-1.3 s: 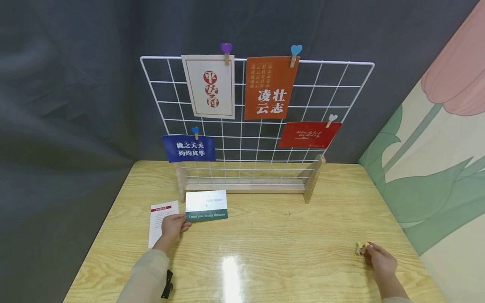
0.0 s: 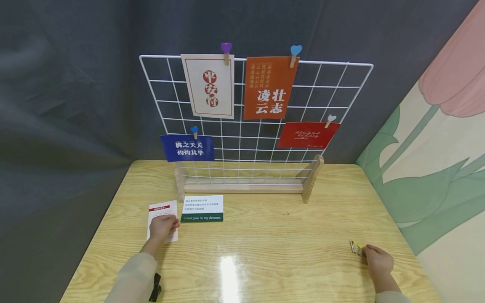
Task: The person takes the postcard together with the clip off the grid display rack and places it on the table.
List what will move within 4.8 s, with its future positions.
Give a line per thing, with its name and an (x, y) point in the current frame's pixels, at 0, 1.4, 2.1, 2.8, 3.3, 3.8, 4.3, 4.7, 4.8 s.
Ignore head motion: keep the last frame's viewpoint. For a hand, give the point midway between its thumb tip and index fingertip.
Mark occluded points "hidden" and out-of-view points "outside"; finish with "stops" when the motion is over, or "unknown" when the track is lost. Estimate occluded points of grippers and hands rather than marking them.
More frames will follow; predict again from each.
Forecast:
left hand: (181, 218) (188, 195) (205, 182) (223, 166) (239, 156) (248, 147) (260, 141) (270, 137) (271, 137)
right hand: (371, 248) (368, 204) (361, 174) (357, 148) (357, 133) (357, 123) (351, 118) (342, 116) (341, 116)

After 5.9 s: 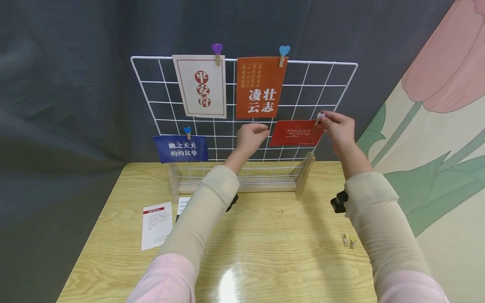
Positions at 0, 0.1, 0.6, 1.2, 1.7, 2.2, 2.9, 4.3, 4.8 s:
red postcard with white script: (297, 133) (297, 133) (297, 133) (297, 133) (298, 135) (299, 135) (300, 135) (282, 153) (270, 159)
white heart clip: (320, 119) (320, 119) (319, 119) (319, 119) (319, 119) (319, 119) (321, 117) (319, 135) (315, 145)
left hand: (275, 129) (275, 129) (276, 130) (281, 129) (285, 131) (286, 131) (287, 129) (263, 147) (253, 155)
right hand: (324, 113) (324, 113) (324, 112) (324, 113) (323, 113) (324, 112) (326, 111) (324, 129) (320, 139)

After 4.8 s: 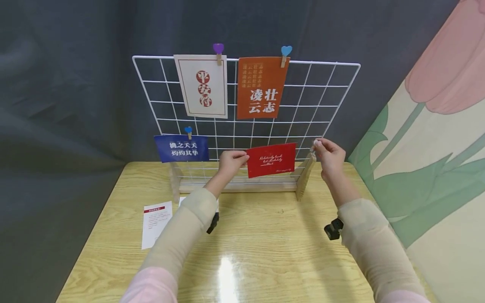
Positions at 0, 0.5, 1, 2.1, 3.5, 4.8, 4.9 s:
red postcard with white script: (271, 160) (257, 170) (245, 184) (226, 202) (210, 222) (204, 235) (205, 235)
white heart clip: (316, 146) (316, 155) (317, 166) (319, 186) (330, 210) (344, 235) (344, 236)
left hand: (254, 155) (239, 165) (227, 179) (210, 197) (194, 216) (189, 228) (188, 229)
right hand: (321, 140) (321, 150) (323, 161) (324, 183) (336, 205) (350, 229) (350, 231)

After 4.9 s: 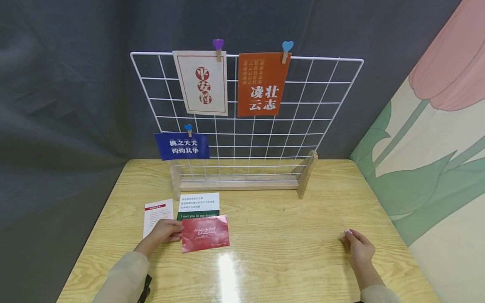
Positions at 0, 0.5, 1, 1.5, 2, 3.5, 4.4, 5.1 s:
left hand: (189, 227) (186, 231) (184, 233) (182, 233) (179, 230) (175, 197) (172, 178) (174, 164)
right hand: (352, 229) (354, 232) (357, 235) (358, 233) (358, 230) (361, 193) (364, 163) (364, 144)

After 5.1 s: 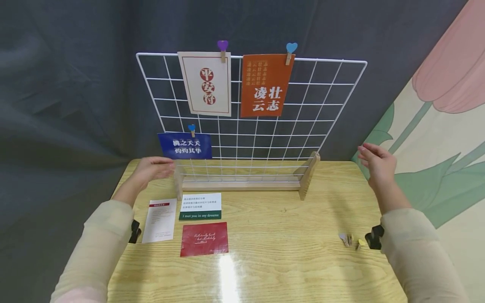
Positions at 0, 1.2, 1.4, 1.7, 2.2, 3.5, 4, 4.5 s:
left hand: (177, 164) (187, 142) (188, 137) (192, 130) (203, 118) (241, 106) (245, 105) unknown
right hand: (366, 145) (357, 105) (355, 98) (352, 87) (344, 68) (305, 51) (295, 50) unknown

